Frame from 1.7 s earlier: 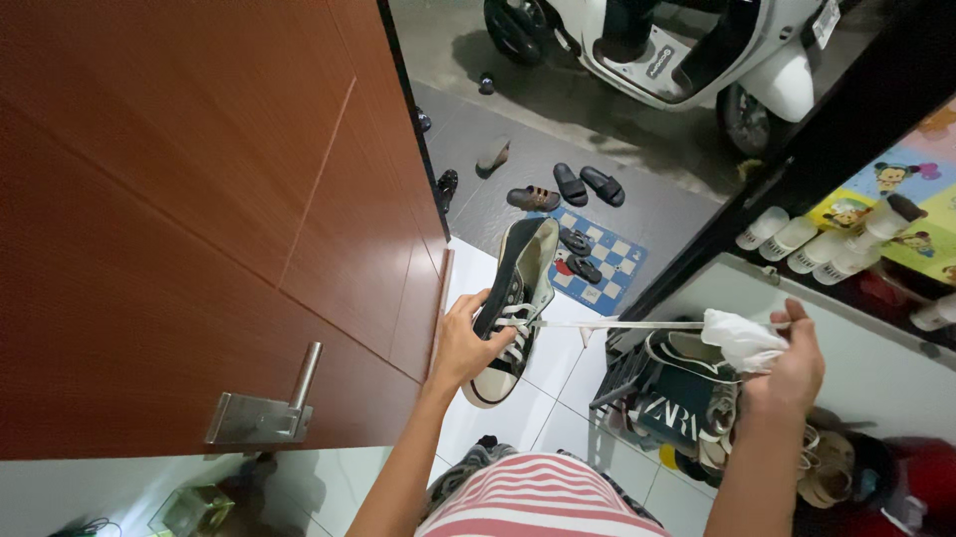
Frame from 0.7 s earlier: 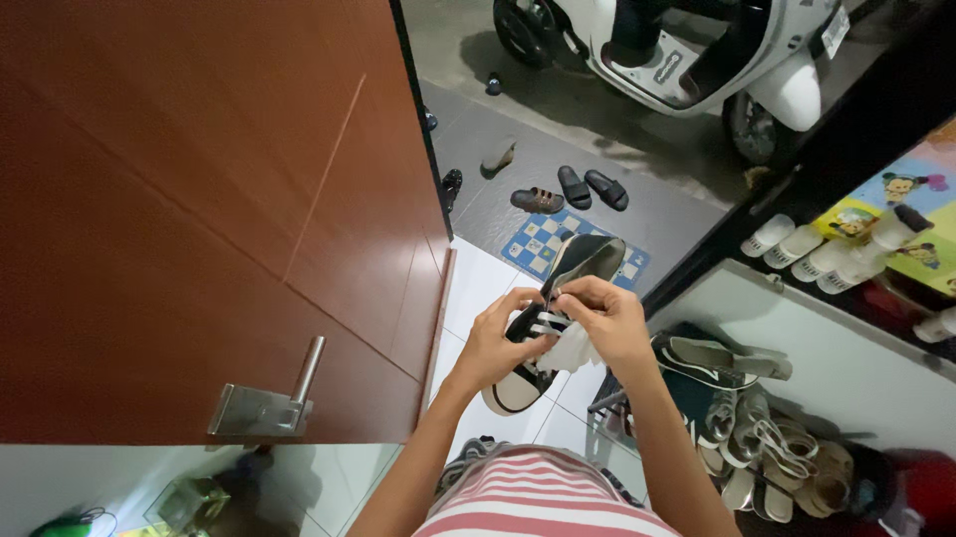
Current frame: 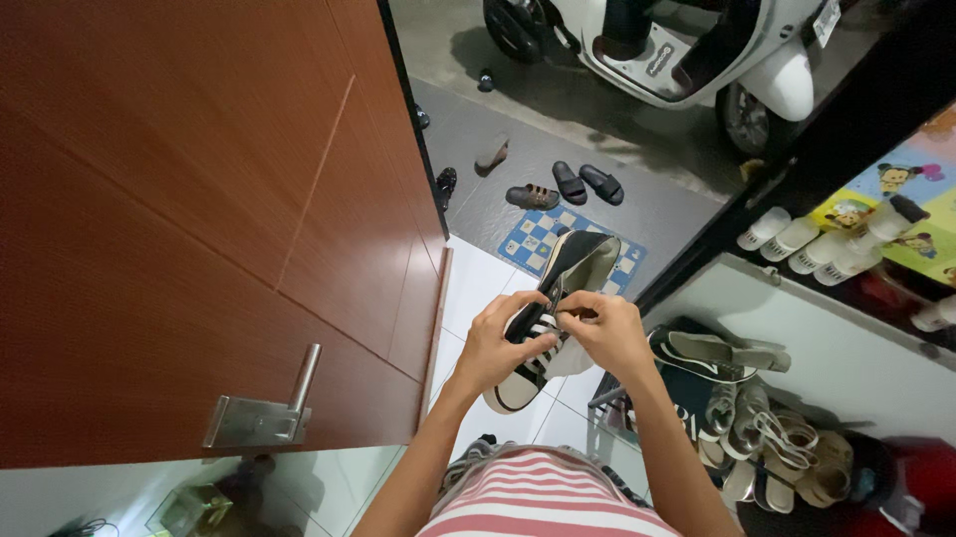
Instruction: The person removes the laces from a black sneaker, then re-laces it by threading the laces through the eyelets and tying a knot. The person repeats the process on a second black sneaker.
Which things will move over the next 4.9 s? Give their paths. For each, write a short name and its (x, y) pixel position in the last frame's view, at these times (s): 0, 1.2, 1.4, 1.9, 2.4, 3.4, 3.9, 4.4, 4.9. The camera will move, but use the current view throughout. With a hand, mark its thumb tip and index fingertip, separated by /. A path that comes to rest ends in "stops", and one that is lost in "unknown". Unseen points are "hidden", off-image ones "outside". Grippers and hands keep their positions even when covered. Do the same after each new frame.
black sneaker with white toe cap: (553, 319) (556, 342) (562, 359) (562, 370) (542, 300) (550, 311) (573, 335) (589, 309) (580, 299)
white shoelace: (545, 334) (559, 342) (559, 351) (557, 352) (538, 313) (547, 325) (571, 344) (580, 327) (563, 329)
crumpled white tissue: (571, 358) (609, 311) (647, 243) (667, 195) (589, 351) (604, 339) (633, 349) (648, 339) hidden
left hand: (553, 342)/(543, 301) (543, 352)/(554, 317) (540, 364)/(558, 327) (538, 373)/(560, 330) (537, 338)/(515, 265) (534, 324)/(511, 251) (565, 305)/(550, 303) (531, 287)/(550, 283) (502, 271)/(529, 273)
right hand: (563, 318)/(561, 308) (601, 254)/(602, 248) (668, 176)/(663, 178) (705, 135)/(706, 134) (566, 308)/(574, 291) (577, 302)/(573, 296) (599, 314)/(594, 307) (618, 299)/(612, 292) (605, 308)/(598, 306)

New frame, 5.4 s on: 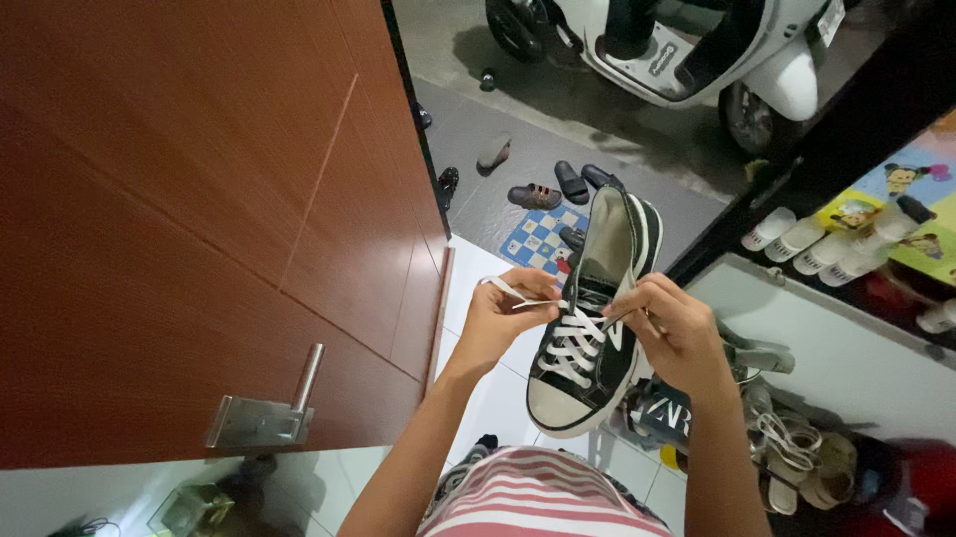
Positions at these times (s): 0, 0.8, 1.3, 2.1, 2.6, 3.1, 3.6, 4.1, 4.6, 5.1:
black sneaker with white toe cap: (595, 313) (592, 311) (593, 306) (586, 321) (532, 310) (541, 308) (567, 351) (570, 335) (562, 363) (525, 296)
white shoelace: (574, 336) (571, 336) (578, 329) (581, 346) (562, 302) (576, 316) (555, 314) (552, 320) (555, 355) (533, 309)
crumpled white tissue: hidden hidden (638, 355) (690, 340) (720, 331) (695, 325) (667, 325) (638, 326) (607, 326) (734, 353)
left hand: (553, 311)/(551, 284) (539, 319)/(554, 307) (471, 316)/(475, 299) (601, 330)/(592, 320) (533, 299)/(526, 306) (532, 319)/(528, 312) (553, 340)/(551, 326) (569, 362)/(563, 339) (546, 369)/(569, 304) (522, 322)/(507, 264)
right hand: (624, 308)/(615, 309) (626, 306)/(617, 307) (616, 303)/(606, 302) (599, 304)/(587, 302) (726, 291)/(723, 283) (719, 296)/(727, 262) (574, 307)/(579, 299) (585, 309)/(583, 298) (586, 296)/(578, 286) (752, 285)/(734, 282)

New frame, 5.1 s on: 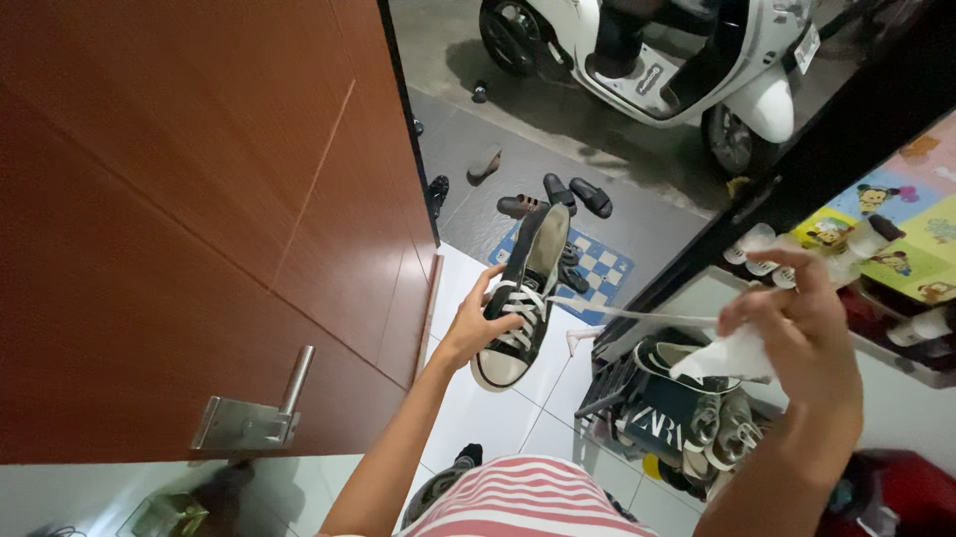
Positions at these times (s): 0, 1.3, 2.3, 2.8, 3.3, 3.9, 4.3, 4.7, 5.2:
black sneaker with white toe cap: (523, 298) (550, 316) (560, 331) (556, 342) (552, 366) (552, 364) (535, 358) (530, 343) (544, 308)
white shoelace: (532, 310) (541, 332) (551, 348) (547, 350) (550, 366) (549, 360) (543, 349) (536, 317) (549, 305)
crumpled white tissue: (726, 358) (587, 358) (597, 364) (579, 365) (620, 300) (644, 230) (593, 344) (574, 331) (595, 348)
left hand: (520, 323)/(506, 266) (539, 347)/(536, 275) (546, 361)/(561, 304) (547, 366)/(559, 325) (534, 376)/(564, 312) (544, 377)/(558, 308) (542, 363)/(518, 266) (529, 347)/(478, 257) (540, 340)/(492, 270)
right hand: (745, 293)/(727, 289) (565, 312)/(568, 302) (573, 316)/(576, 307) (570, 316)/(564, 300) (633, 237)/(629, 241) (669, 160)/(669, 158) (554, 317)/(556, 293) (551, 277)/(548, 279) (593, 276)/(597, 282)

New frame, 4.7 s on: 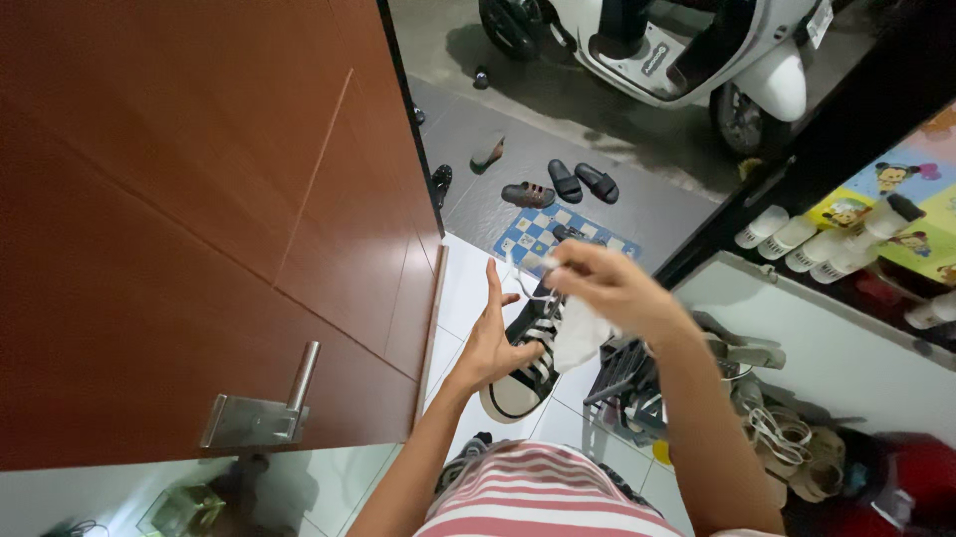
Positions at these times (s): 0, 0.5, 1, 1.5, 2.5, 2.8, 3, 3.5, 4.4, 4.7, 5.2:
black sneaker with white toe cap: (535, 346) (548, 310) (551, 311) (593, 323) (538, 342) (541, 350) (543, 347) (541, 353) (536, 351) (535, 357) (537, 366)
white shoelace: (541, 321) (553, 307) (561, 304) (615, 324) (576, 328) (578, 325) (579, 320) (565, 323) (549, 312) (554, 329) (565, 362)
crumpled white tissue: (580, 334) (601, 349) (585, 346) (644, 352) (672, 374) (646, 397) (667, 344) (603, 392) (571, 364) (583, 372) (597, 376)
left hand: (534, 350)/(480, 261) (546, 343)/(494, 274) (571, 355)/(509, 286) (544, 309)/(533, 290) (517, 316)/(517, 303) (526, 318)/(525, 310) (525, 315)/(524, 307) (534, 318)/(533, 311) (546, 326)/(545, 302) (552, 342)/(545, 314) (541, 346)/(557, 327)
right hand: (554, 280)/(551, 282) (597, 277)/(601, 282) (587, 286)/(589, 286) (633, 300)/(629, 286) (693, 306)/(689, 288) (665, 335)/(679, 308) (703, 290)/(715, 292) (570, 326)/(568, 329) (562, 304)/(559, 297) (565, 316)/(562, 323) (564, 328)/(567, 322)

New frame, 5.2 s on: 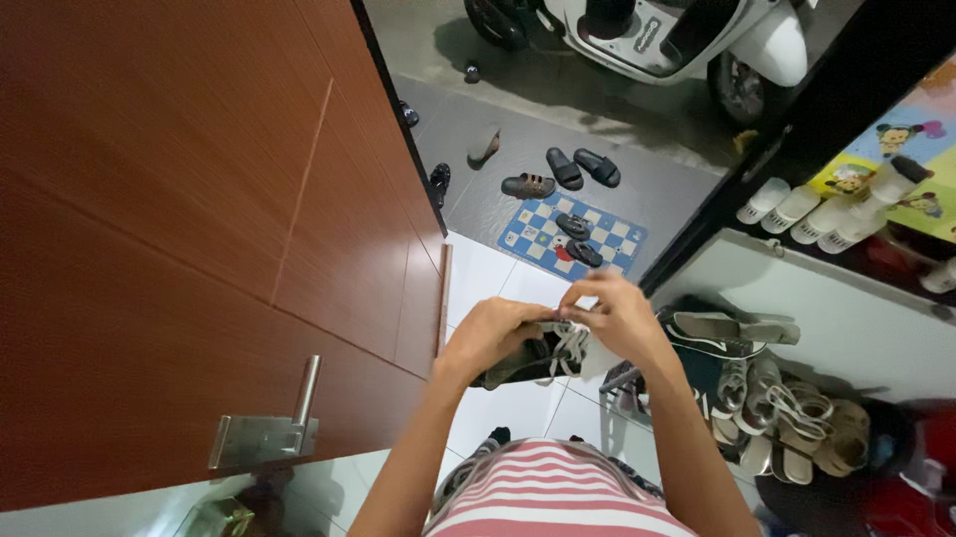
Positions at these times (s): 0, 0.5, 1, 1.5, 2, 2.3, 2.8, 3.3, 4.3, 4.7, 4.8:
black sneaker with white toe cap: (538, 352) (543, 361) (551, 370) (529, 335) (534, 337) (531, 336) (538, 338) (542, 341) (545, 287) (532, 276) (531, 274)
white shoelace: (566, 346) (565, 347) (574, 358) (554, 311) (548, 317) (543, 307) (546, 306) (545, 314) (553, 266) (542, 263) (540, 263)
crumpled white tissue: (599, 358) (652, 277) (566, 248) (580, 357) (568, 355) (560, 356) (578, 340) (632, 297) hidden hidden hidden
left hand: (540, 332)/(555, 311) (530, 336)/(545, 320) (541, 346)/(552, 326) (522, 309)/(525, 281) (531, 305)/(529, 299) (520, 301)/(516, 299) (532, 307)/(534, 305) (537, 306)/(530, 321) (526, 313)/(519, 283) (529, 321)/(500, 309) (535, 318)/(503, 308)
right hand: (563, 312)/(565, 306) (673, 197)/(670, 203) (561, 173)/(553, 168) (547, 304)/(552, 293) (551, 304)/(556, 302) (544, 301)/(557, 290) (556, 308)/(552, 301) (553, 319)/(551, 308) (561, 308)/(568, 302) (567, 308)/(577, 318) (564, 307)/(574, 313)

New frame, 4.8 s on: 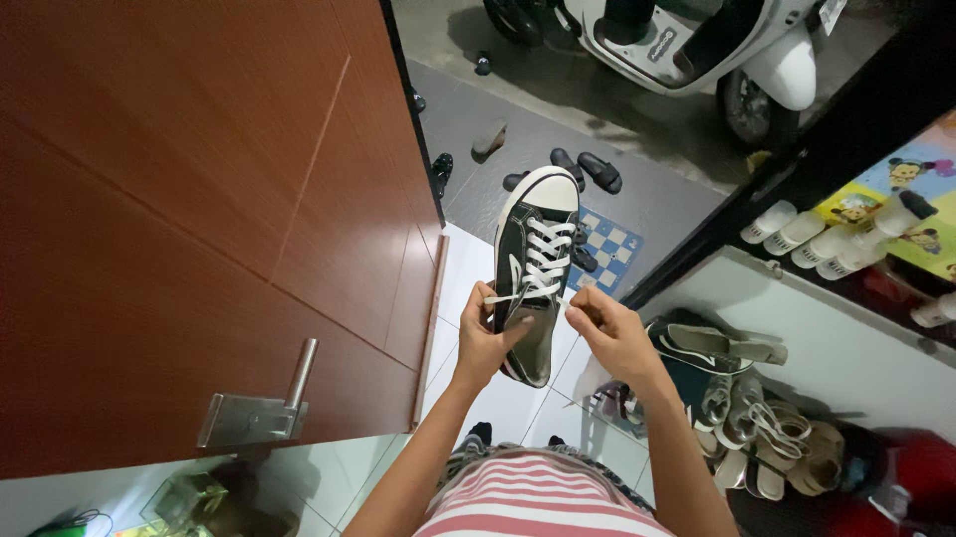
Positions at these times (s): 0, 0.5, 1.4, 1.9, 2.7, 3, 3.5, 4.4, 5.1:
black sneaker with white toe cap: (533, 276) (524, 299) (663, 428) (664, 436) (693, 425) (693, 425) (632, 395) (517, 364) (516, 369)
white shoelace: (544, 265) (512, 274) (656, 405) (675, 427) (687, 414) (676, 413) (627, 378) (526, 340) (526, 346)
left hand: (534, 320)/(502, 307) (522, 336)/(501, 319) (616, 414)/(617, 427) (660, 436)/(668, 452) (707, 447)/(709, 434) (684, 431)/(687, 431) (589, 366)/(598, 373) (520, 339)/(522, 345) (518, 336)/(518, 344)
right hand: (565, 312)/(573, 318) (548, 308)/(557, 308) (690, 429)/(690, 424) (709, 451)/(714, 450) (717, 426)/(722, 421) (711, 445)/(710, 403) (655, 425)/(655, 419) (527, 389)/(526, 385) (521, 396)/(525, 391)

